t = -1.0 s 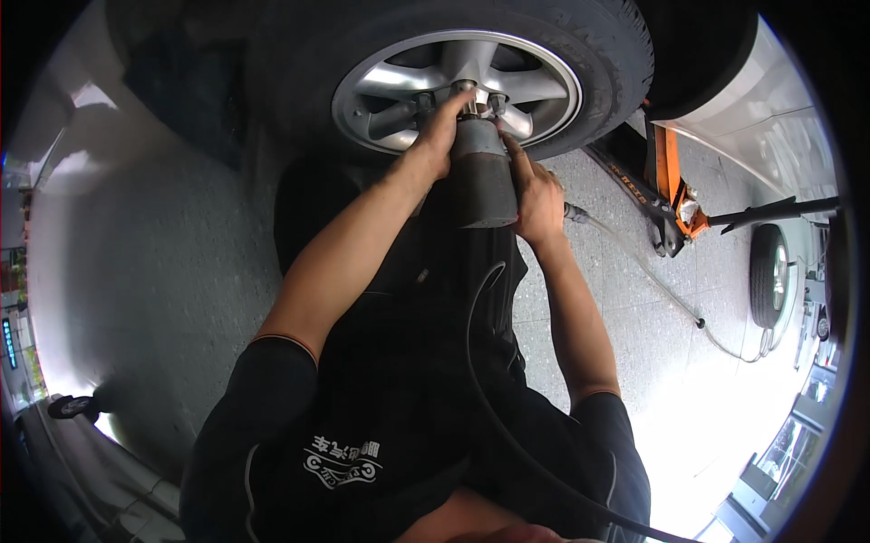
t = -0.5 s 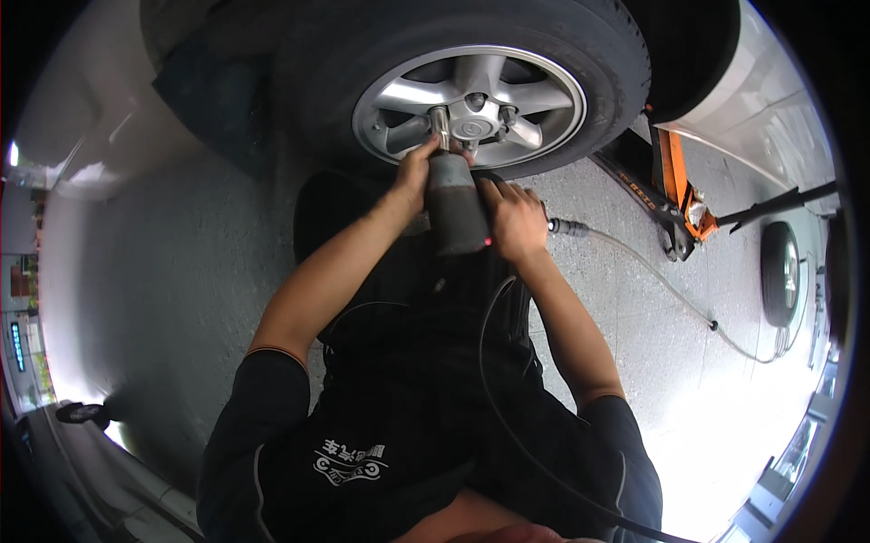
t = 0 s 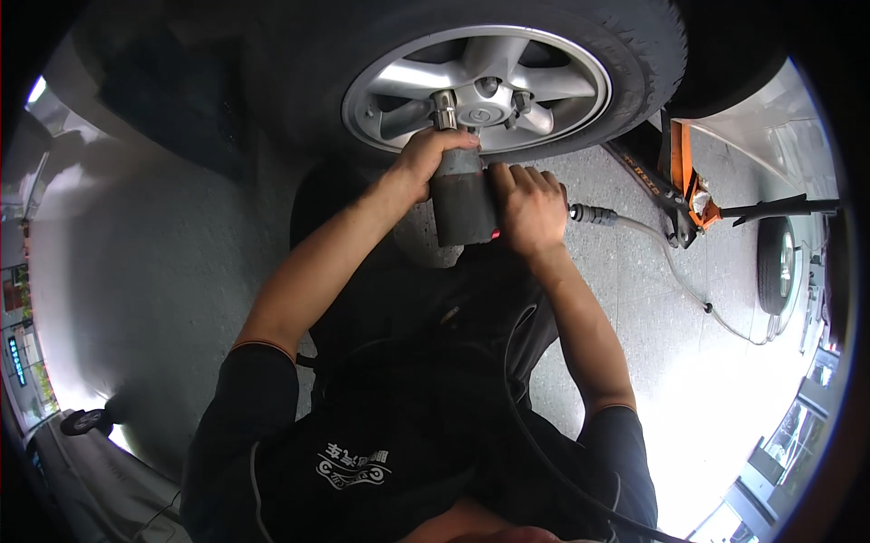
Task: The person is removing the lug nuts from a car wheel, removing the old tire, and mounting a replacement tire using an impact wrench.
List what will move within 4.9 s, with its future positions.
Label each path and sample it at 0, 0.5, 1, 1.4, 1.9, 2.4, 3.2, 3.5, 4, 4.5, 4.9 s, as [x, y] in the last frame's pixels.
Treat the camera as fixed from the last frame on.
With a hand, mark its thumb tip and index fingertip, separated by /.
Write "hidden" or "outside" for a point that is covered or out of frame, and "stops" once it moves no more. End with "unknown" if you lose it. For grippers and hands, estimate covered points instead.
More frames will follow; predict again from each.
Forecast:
grey pneumatic impact wrench: [462, 194] [462, 222] [460, 201] [462, 232] [455, 217] [454, 207] [485, 235] [485, 226] [487, 218] [488, 209] [505, 239]
left hand: [474, 137]/[477, 140] [438, 131]/[467, 148] [433, 103]/[464, 125] [441, 149]/[460, 169] [471, 163]/[463, 164] [465, 151]/[462, 153] [468, 162]/[484, 183] [483, 158]/[482, 169] [500, 171]/[492, 169] [499, 160]/[493, 156] [501, 161]/[511, 178]
right hand: [504, 184]/[502, 176] [506, 214]/[498, 194] [505, 196]/[496, 175] [497, 227]/[491, 212] [491, 208]/[486, 199] [491, 200]/[487, 192] [520, 232]/[513, 213] [520, 222]/[513, 206] [521, 209]/[518, 201] [519, 201]/[517, 194] [542, 239]/[535, 213]

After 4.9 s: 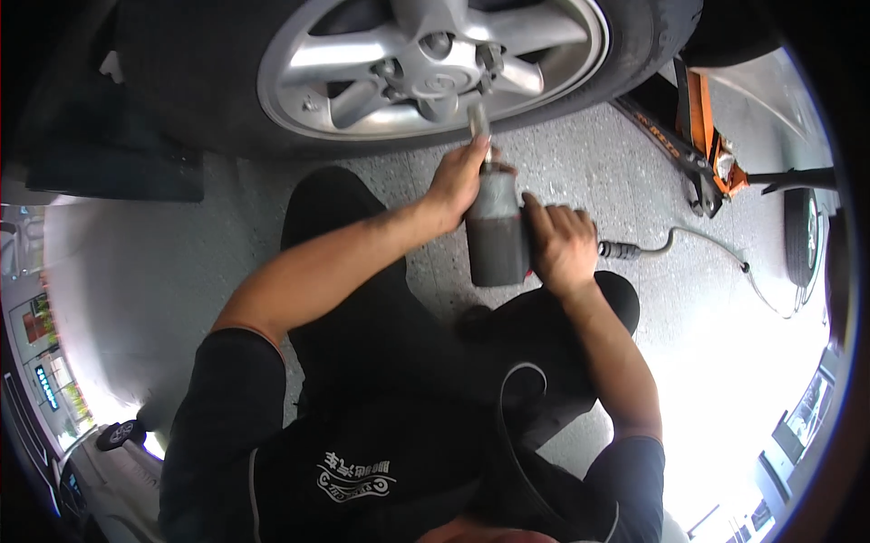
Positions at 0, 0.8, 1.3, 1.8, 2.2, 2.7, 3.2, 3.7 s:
grey pneumatic impact wrench: [496, 228] [511, 189] [509, 183] [507, 176] [521, 199] [519, 179] [496, 154] [498, 306]
left hand: [482, 134]/[498, 154] [491, 105]/[518, 123] [521, 126]/[510, 116] [484, 92]/[504, 112] [495, 90]/[523, 113] [536, 109]/[530, 107] [483, 61]/[506, 80] [465, 171]/[494, 202]
right hand: [541, 225]/[529, 194] [553, 187]/[545, 165] [550, 173]/[543, 160] [552, 177]/[537, 148] [561, 200]/[554, 167] [543, 178]/[544, 156] [543, 155]/[534, 126] [568, 284]/[573, 228]

